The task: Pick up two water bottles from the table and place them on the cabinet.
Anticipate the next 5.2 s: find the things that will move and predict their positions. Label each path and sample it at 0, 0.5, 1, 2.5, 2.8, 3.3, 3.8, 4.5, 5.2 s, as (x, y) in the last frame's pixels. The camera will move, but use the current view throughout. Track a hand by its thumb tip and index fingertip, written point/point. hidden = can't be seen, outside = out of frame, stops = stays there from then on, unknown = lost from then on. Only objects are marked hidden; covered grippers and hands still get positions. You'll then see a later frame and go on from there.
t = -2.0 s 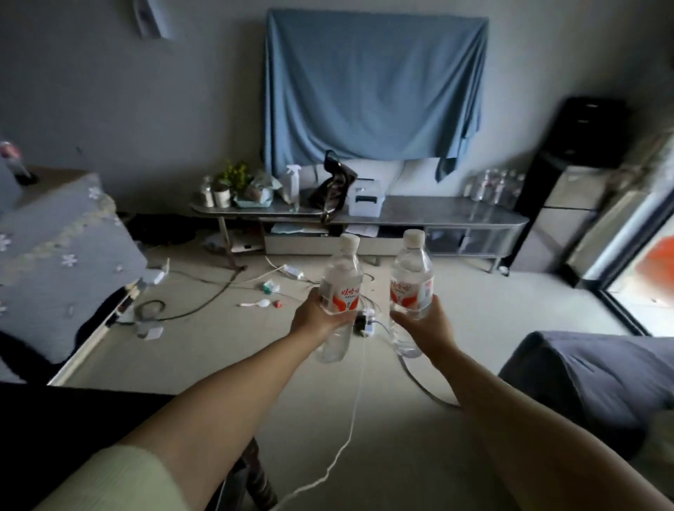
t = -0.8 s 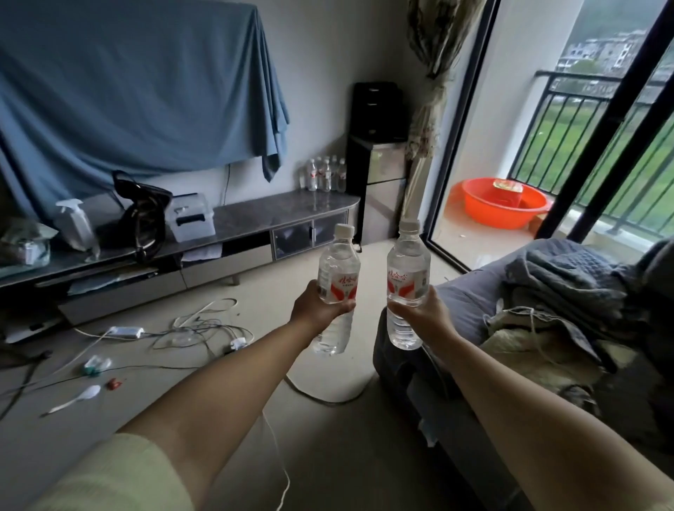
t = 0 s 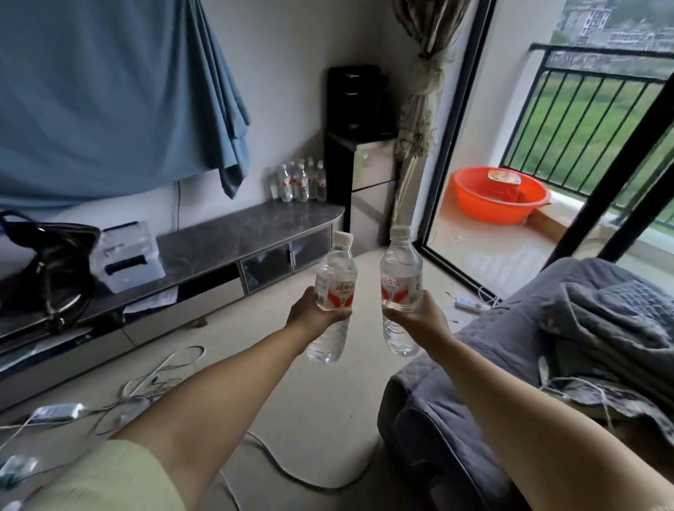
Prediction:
clear water bottle with red label: (333, 298) (339, 232) (321, 198) (295, 165) (294, 180) (294, 187) (293, 191) (293, 185) (293, 185)
clear water bottle with red label: (401, 291) (391, 220) (359, 185) (321, 163) (313, 181) (314, 190) stops
left hand: (355, 308)/(337, 294) (356, 236)/(344, 232) (334, 202)/(326, 200) (302, 168)/(295, 168) (301, 183)/(293, 182) (300, 189)/(291, 185) (301, 192)/(291, 192) (291, 163)/(280, 164) (264, 135)/(261, 135)
right hand: (381, 311)/(398, 298) (378, 233)/(386, 226) (349, 195)/(353, 192) (314, 169)/(322, 167) (307, 187)/(315, 185) (309, 194)/(318, 193) (308, 196)/(317, 196) (314, 165)/(325, 164) (285, 143)/(285, 145)

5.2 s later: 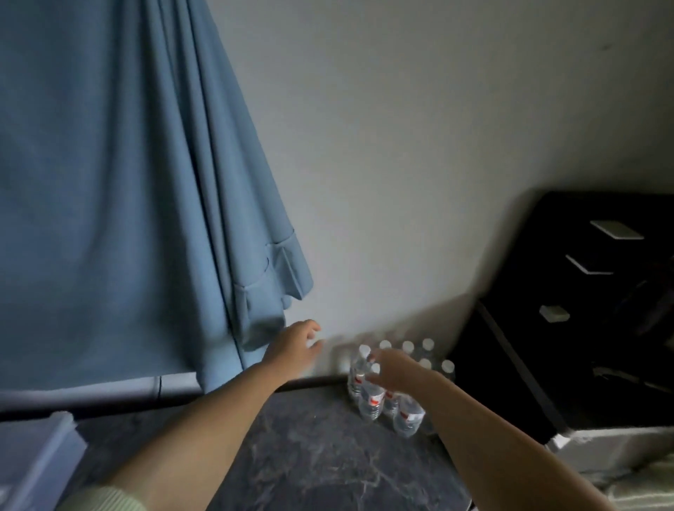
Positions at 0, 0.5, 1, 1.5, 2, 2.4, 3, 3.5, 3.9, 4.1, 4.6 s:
left hand: (321, 341)/(318, 332) (195, 348)/(193, 335) outside unknown
right hand: (367, 371)/(368, 360) (235, 362)/(240, 346) (84, 502)/(69, 480) unknown

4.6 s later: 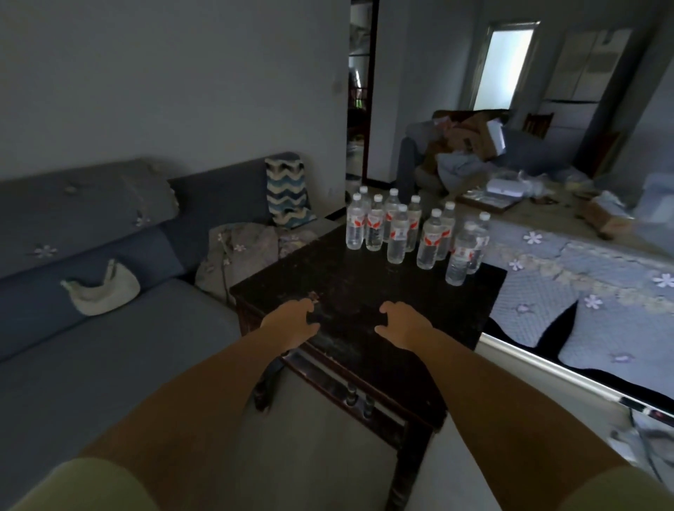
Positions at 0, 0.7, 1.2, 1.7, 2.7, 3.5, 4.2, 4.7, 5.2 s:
clear water bottle with red label: (355, 222) (355, 222) (355, 222) (356, 219) (366, 245) (423, 267) (617, 478) outside hidden
clear water bottle with red label: (398, 235) (398, 235) (398, 235) (402, 236) (404, 254) (456, 297) outside hidden hidden
left hand: (318, 322)/(310, 308) (331, 262)/(327, 257) (352, 243)/(346, 236) (364, 226)/(344, 219) (374, 248)/(365, 243) (424, 276)/(429, 267) (603, 500)/(637, 502) outside unknown
right hand: (377, 325)/(383, 306) (371, 272)/(383, 266) (383, 254)/(396, 253) (387, 244)/(409, 242) (392, 258)/(409, 261) (438, 296)/(463, 308) outside unknown

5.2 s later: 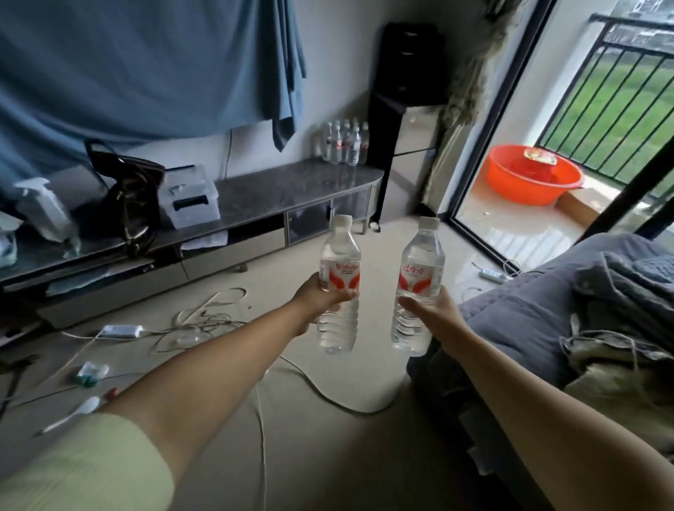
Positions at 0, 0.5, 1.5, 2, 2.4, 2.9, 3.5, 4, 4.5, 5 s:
clear water bottle with red label: (339, 284) (382, 216) (362, 135) (335, 123) (329, 120) (326, 139) (327, 149) stops
clear water bottle with red label: (418, 287) (431, 216) (396, 133) (366, 120) (355, 121) (347, 143) (347, 155) stops
left hand: (358, 292)/(350, 283) (395, 222)/(388, 218) (370, 140)/(365, 141) (343, 128)/(339, 128) (337, 123)/(331, 123) (332, 143)/(325, 141) (332, 154)/(326, 147) (330, 141)/(318, 138) (341, 98)/(336, 93) (332, 82)/(326, 78)
right hand: (397, 301)/(402, 292) (414, 229)/(418, 224) (386, 143)/(389, 140) (358, 129)/(361, 129) (348, 127)/(355, 129) (341, 149)/(349, 150) (340, 158)/(352, 161) (343, 147)/(357, 150) (352, 107)/(356, 107) (339, 86)/(340, 87)

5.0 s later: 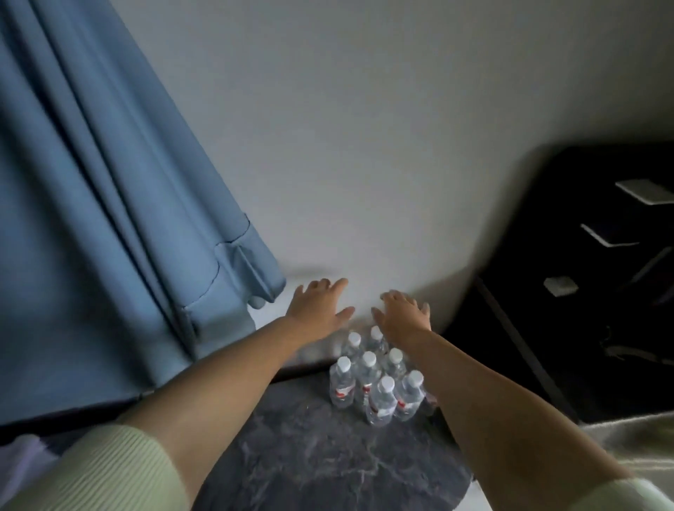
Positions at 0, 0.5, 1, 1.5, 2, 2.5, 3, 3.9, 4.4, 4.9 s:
left hand: (352, 306)/(343, 280) (196, 417)/(161, 395) unknown
right hand: (375, 305)/(383, 294) (227, 383)/(224, 367) outside unknown

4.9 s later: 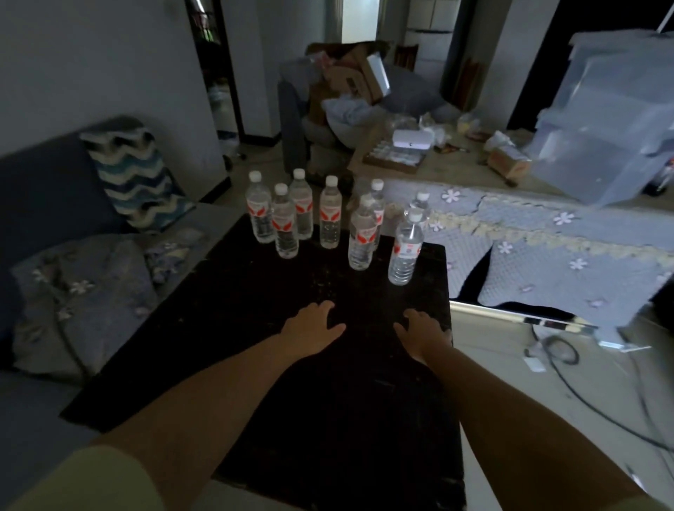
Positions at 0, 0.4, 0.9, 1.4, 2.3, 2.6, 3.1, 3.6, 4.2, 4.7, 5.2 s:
clear water bottle with red label: (362, 234) (362, 234) (361, 232) (361, 258) (476, 360) outside hidden hidden hidden hidden hidden
clear water bottle with red label: (405, 249) (405, 249) (405, 239) (405, 262) (568, 430) outside hidden hidden hidden hidden hidden
left hand: (345, 324)/(331, 302) (367, 265)/(347, 248) (374, 246)/(354, 233) (374, 271)/(355, 259) (485, 389)/(483, 364) outside unknown
right hand: (395, 323)/(404, 312) (395, 273)/(420, 266) (389, 254)/(408, 249) (390, 275)/(406, 271) (526, 423)/(557, 423) outside unknown

